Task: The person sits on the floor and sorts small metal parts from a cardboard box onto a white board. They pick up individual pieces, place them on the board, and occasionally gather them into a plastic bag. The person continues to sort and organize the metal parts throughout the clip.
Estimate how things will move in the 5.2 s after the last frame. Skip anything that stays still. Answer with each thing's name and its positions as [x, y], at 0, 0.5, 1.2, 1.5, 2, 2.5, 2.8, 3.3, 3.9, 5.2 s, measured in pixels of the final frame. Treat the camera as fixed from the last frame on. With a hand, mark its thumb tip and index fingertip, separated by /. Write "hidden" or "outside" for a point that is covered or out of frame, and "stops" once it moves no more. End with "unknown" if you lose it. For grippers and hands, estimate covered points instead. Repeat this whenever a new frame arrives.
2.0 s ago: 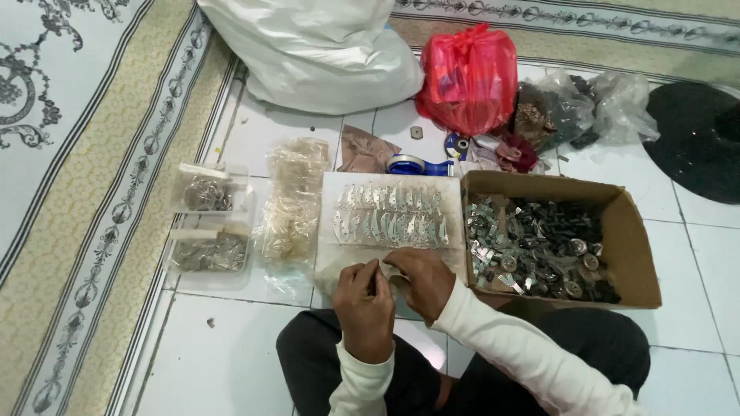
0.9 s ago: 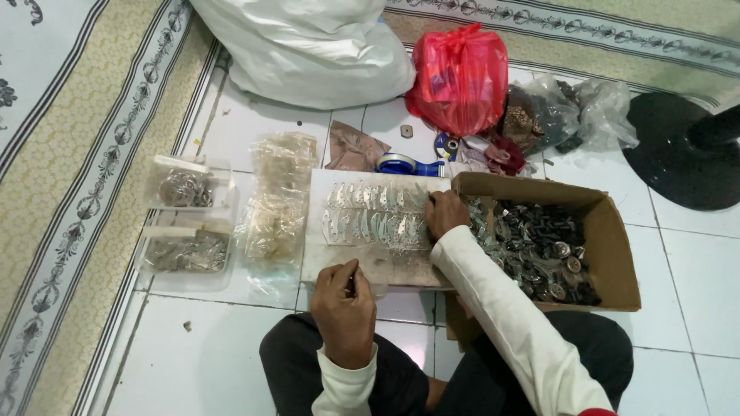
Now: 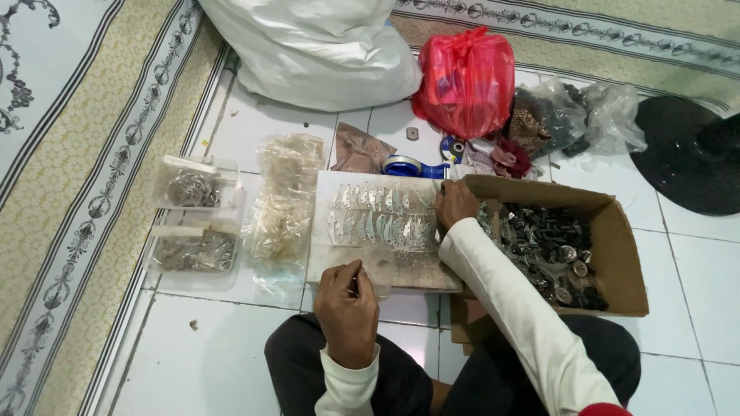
right hand: [441, 194]/[442, 187] [443, 185]/[443, 188] [399, 248]/[396, 236] [412, 236]/[405, 224] [426, 201]/[428, 199] [432, 201]/[434, 196] [433, 201]/[430, 197] [403, 195]/[418, 190] [439, 196]/[442, 190] [381, 203]/[397, 195]

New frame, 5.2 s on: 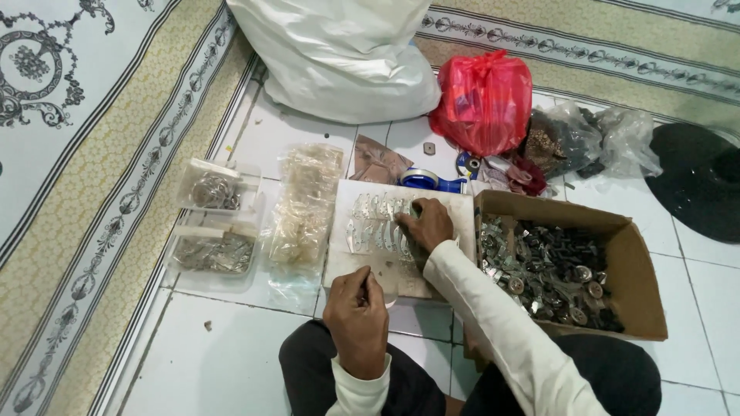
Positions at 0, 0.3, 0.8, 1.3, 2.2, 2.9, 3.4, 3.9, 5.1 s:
small clear plastic bag: [385, 282] [383, 280] [383, 281] [382, 278] [378, 275] [373, 271] [374, 272] [376, 279] [368, 275]
curved silver metal piece: [399, 208] [399, 208] [399, 208] [399, 208] [403, 206] [413, 201] [423, 192] hidden hidden
left hand: [368, 277]/[368, 266] [367, 277]/[366, 266] [367, 277]/[367, 267] [365, 276]/[364, 266] [364, 276]/[362, 265] [359, 277]/[357, 265] [362, 277]/[360, 265] [363, 277]/[363, 266] [356, 277]/[354, 266]
right hand: [397, 214]/[413, 207] [407, 214]/[417, 202] [418, 215]/[423, 203] [407, 212]/[409, 204] [392, 210]/[403, 199] [410, 206]/[414, 203] [422, 195]/[424, 193] [382, 270]/[373, 257] [391, 202]/[394, 198]

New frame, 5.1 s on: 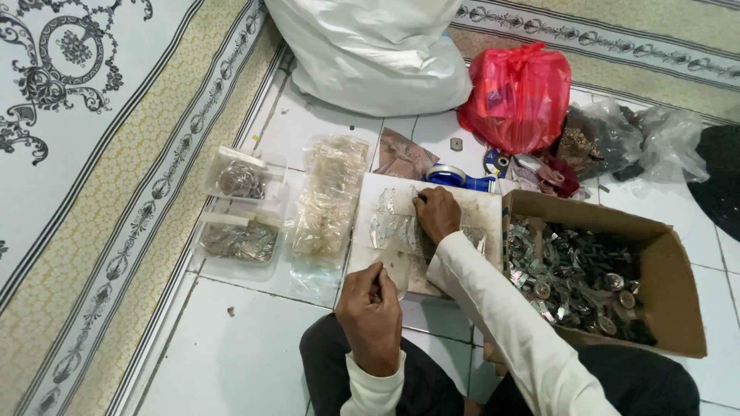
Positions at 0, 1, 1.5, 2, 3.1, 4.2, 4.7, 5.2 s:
curved silver metal piece: [387, 200] [387, 200] [393, 199] [400, 189] hidden hidden hidden hidden
right hand: [415, 198]/[419, 194] [410, 259]/[396, 251] [379, 205]/[398, 199] [409, 197]/[411, 202] [398, 265]/[386, 257] [473, 248]/[479, 242] [465, 247]/[479, 230] [472, 241]/[480, 234]

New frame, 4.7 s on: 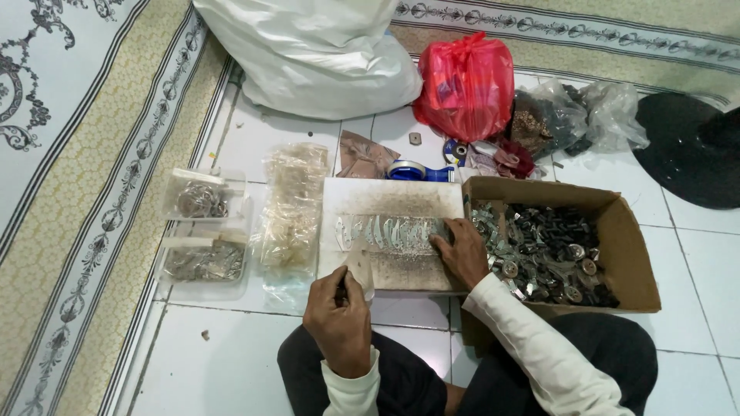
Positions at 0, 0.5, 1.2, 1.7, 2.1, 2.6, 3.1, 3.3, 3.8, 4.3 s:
curved silver metal piece: [446, 233] [444, 231] [447, 226] [364, 262] hidden hidden hidden hidden hidden hidden
right hand: [432, 238]/[443, 220] [439, 232]/[445, 224] [441, 230]/[443, 226] [366, 262]/[368, 253] [406, 224]/[406, 213] [404, 238]/[411, 220] [429, 239]/[439, 226] [422, 237]/[426, 223] [416, 238]/[422, 220] [425, 233]/[430, 219]

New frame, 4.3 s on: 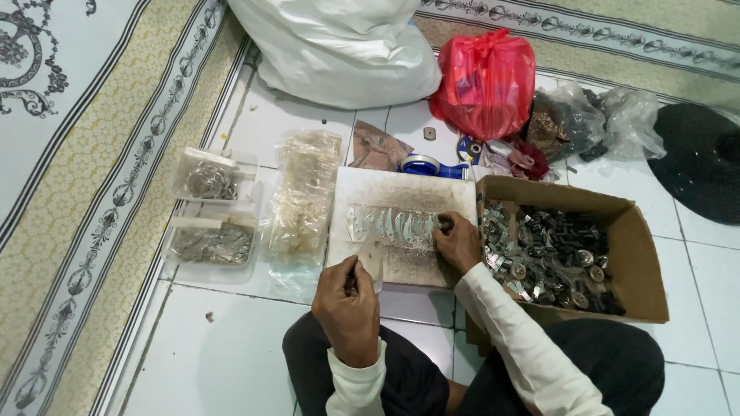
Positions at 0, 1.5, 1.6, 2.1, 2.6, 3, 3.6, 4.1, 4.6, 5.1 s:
curved silver metal piece: [443, 224] [441, 221] [437, 223] [400, 237] hidden hidden hidden hidden hidden hidden
curved silver metal piece: [408, 226] [408, 226] [408, 226] [408, 226] [408, 226] [408, 226] [425, 226] [433, 222] [416, 218] [374, 245]
right hand: [434, 229]/[440, 216] [436, 219]/[442, 226] [436, 221]/[443, 218] [411, 234]/[403, 230] [394, 237]/[382, 227] [399, 235]/[418, 214] [410, 237]/[428, 219] [425, 229]/[431, 219] [416, 224]/[417, 219] [370, 257]/[372, 248]

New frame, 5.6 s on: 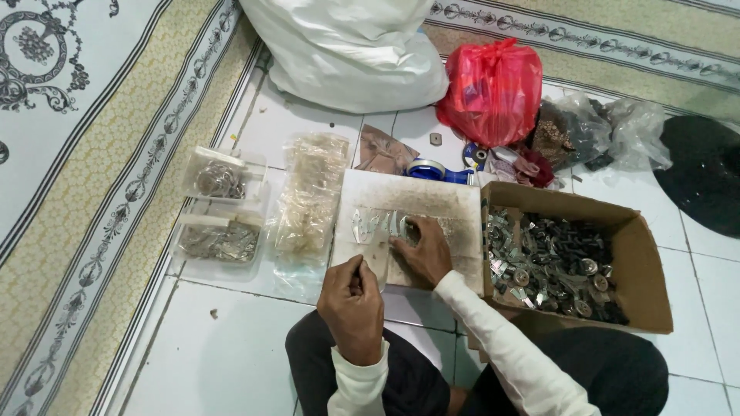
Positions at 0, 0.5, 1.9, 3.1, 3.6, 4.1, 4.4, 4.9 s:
curved silver metal piece: [385, 224] [385, 224] [396, 229] [375, 259] [397, 299] [410, 324] [408, 323] [420, 273]
right hand: [391, 240]/[406, 221] [403, 235]/[402, 220] [402, 233]/[406, 223] [393, 250]/[394, 238] [406, 251]/[399, 236] [424, 328]/[416, 315] [420, 322]/[414, 320] [433, 271]/[431, 266]

